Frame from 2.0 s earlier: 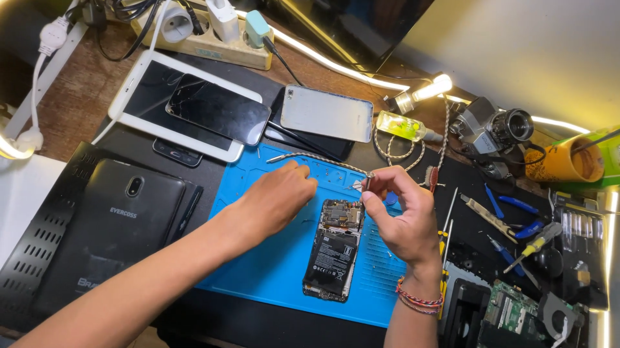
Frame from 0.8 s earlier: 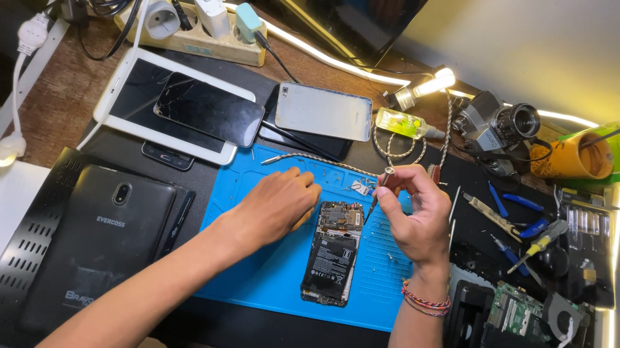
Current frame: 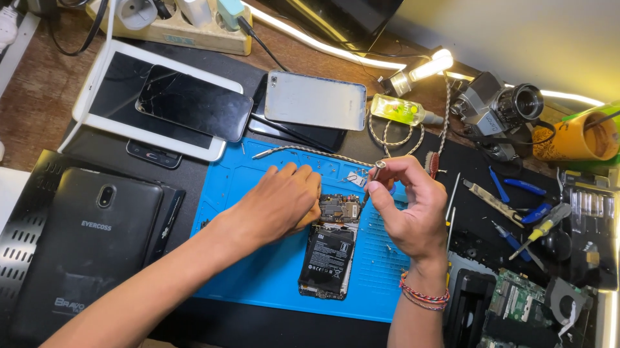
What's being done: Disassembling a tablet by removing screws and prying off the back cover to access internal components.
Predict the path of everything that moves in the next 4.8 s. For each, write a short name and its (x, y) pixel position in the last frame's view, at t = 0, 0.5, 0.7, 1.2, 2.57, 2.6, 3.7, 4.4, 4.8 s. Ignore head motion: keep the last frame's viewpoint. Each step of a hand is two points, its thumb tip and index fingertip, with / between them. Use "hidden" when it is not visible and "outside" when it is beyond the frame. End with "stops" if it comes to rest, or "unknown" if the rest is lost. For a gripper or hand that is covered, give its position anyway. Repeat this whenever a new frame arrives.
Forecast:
small silver precision screwdriver: (371, 186) (400, 195) (403, 189) (386, 160) (416, 146) (417, 144) (382, 164) (360, 201) (377, 251)
left hand: (315, 204)/(304, 197) (328, 208)/(316, 210) (327, 207)/(318, 210) (331, 198)/(325, 207) (370, 200)/(364, 214) (371, 200)/(364, 215) (335, 222)/(329, 214) (309, 214)/(315, 202) (301, 226)/(319, 207)
right hand: (371, 180)/(370, 173) (406, 185)/(411, 181) (417, 176)/(416, 171) (385, 150)/(386, 143) (410, 146)/(417, 147) (412, 145)/(418, 146) (386, 176)/(386, 167) (361, 212)/(360, 203) (372, 261)/(372, 247)

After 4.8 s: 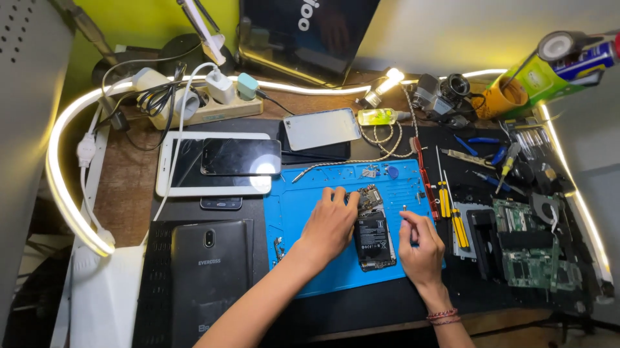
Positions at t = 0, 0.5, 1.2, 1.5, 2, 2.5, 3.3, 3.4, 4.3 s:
small silver precision screwdriver: (406, 215) (401, 213) (396, 214) (396, 215) (401, 218) (408, 201) (425, 162) (431, 160) (411, 210)
left hand: (344, 220)/(352, 200) (347, 223)/(354, 194) (345, 224)/(351, 198) (347, 225)/(350, 199) (347, 205)/(348, 194) (343, 193)/(348, 200) (353, 203)/(353, 197) (358, 203)/(355, 196) (346, 215)/(342, 191)
right hand: (405, 223)/(402, 214) (400, 218)/(394, 215) (397, 218)/(391, 216) (396, 219)/(390, 215) (394, 210)/(388, 206) (402, 195)/(388, 183) (419, 169)/(401, 160) (427, 167)/(404, 156) (399, 208)/(385, 193)

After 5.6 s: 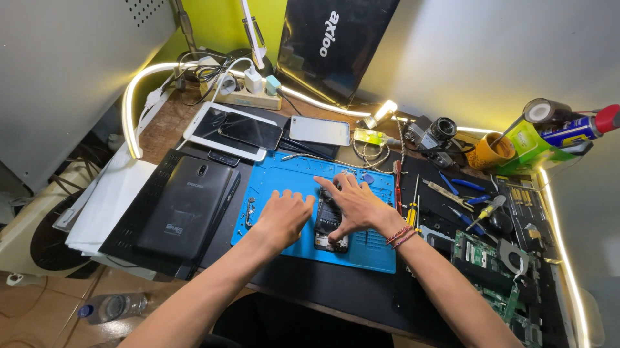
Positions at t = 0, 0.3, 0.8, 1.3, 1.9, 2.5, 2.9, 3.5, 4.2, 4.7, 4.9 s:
opened phone with exposed battery and board: (331, 218) (329, 220) (327, 221) (329, 222) (330, 186) (340, 190) (406, 190) (432, 197) (362, 202) (306, 199) (279, 196)
left hand: (294, 225)/(303, 204) (293, 228)/(301, 208) (288, 223)/(295, 213) (289, 222)/(294, 212) (280, 225)/(291, 198) (277, 220)/(290, 197) (290, 226)/(296, 200) (310, 219)/(322, 207) (281, 227)/(291, 214) (244, 218)/(254, 196) (217, 218)/(220, 178)
right hand: (326, 243)/(318, 178) (325, 248)/(314, 178) (330, 261)/(309, 185) (337, 259)/(307, 189) (334, 224)/(311, 156) (346, 226)/(322, 160) (399, 229)/(392, 158) (426, 232)/(425, 164) (369, 241)/(342, 171) (318, 235)/(286, 174) (294, 232)/(258, 172)

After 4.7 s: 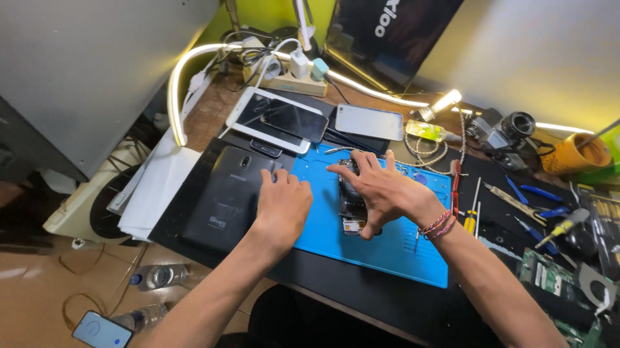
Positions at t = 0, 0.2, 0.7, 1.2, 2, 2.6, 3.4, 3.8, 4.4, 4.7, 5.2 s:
opened phone with exposed battery and board: (353, 199) (323, 194) (291, 191) (263, 190) (250, 168) (221, 180) stops
black Evercoss tablet: (231, 198) (231, 198) (232, 192) (189, 190) (196, 179) (342, 202) (347, 212) (343, 205) (228, 191) stops
left hand: (285, 214)/(296, 192) (258, 213)/(263, 170) (260, 216)/(222, 159) (227, 202)/(170, 150) (233, 191)/(175, 138) (371, 227)/(336, 164) (362, 222)/(347, 177) (371, 232)/(343, 178) (258, 206)/(213, 154) (252, 211)/(211, 162) (251, 209)/(212, 156)
right hand: (364, 240)/(332, 170) (338, 235)/(302, 166) (304, 236)/(280, 166) (275, 230)/(260, 171) (231, 208)/(251, 149) (383, 207)/(387, 163) (377, 225)/(384, 227) (378, 216)/(391, 208) (303, 178)/(300, 165) (299, 155)/(301, 141) (289, 156)/(291, 140)

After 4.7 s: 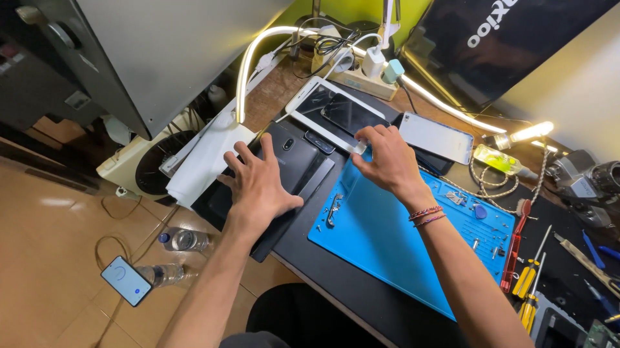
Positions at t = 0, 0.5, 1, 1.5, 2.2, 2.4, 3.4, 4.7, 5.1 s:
black Evercoss tablet: (269, 182) (273, 179) (343, 197) (295, 164) (266, 173) stops
black phone with cracked screen: (354, 116) (354, 116) (354, 116) (354, 116) (351, 116) (353, 117) (440, 125) (444, 130) (422, 130)
white phone back cover: (436, 138) (436, 138) (436, 138) (436, 138) (436, 138) (436, 138) (436, 138) (388, 126) (339, 130)
left hand: (295, 203)/(265, 144) (296, 202)/(269, 139) (366, 231)/(352, 155) (320, 195)/(297, 129) (328, 168)/(328, 129) (351, 175)/(361, 144) (370, 173)/(380, 151) (361, 151)/(368, 149) (326, 168)/(327, 164)
right hand: (355, 155)/(359, 142) (346, 155)/(351, 139) (371, 174)/(374, 177) (364, 171)/(366, 164) (366, 141)/(372, 121) (360, 143)/(369, 119) (437, 150)/(459, 125) (435, 154)/(458, 139) (402, 140)/(424, 123)

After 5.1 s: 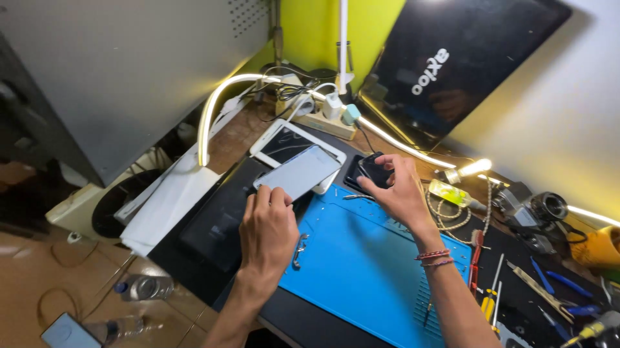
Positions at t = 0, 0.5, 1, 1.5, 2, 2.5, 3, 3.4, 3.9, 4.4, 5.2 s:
black Evercoss tablet: (225, 217) (225, 220) (217, 209) (220, 208) (239, 206) (341, 211) (365, 206) (383, 178) (387, 178) (384, 176) (388, 181)
white phone back cover: (297, 174) (295, 182) (304, 185) (279, 197) (253, 209) (227, 221) stops
left hand: (286, 210)/(288, 207) (262, 240)/(224, 189) (244, 231)/(191, 180) (243, 233)/(189, 182) (259, 235)/(209, 177) (352, 251)/(326, 182) (369, 249)/(371, 186) (376, 212)/(391, 163) (368, 209)/(382, 165) (315, 202)/(314, 158) (304, 205)/(316, 171)
right hand: (359, 180)/(379, 163) (329, 176)/(333, 155) (333, 171)/(331, 155) (264, 182)/(263, 166) (284, 177)/(280, 163) (369, 166)/(361, 167) (407, 183)/(408, 175) (414, 176)/(421, 162) (394, 181)/(409, 165) (368, 183)/(378, 161) (325, 189)/(323, 176)

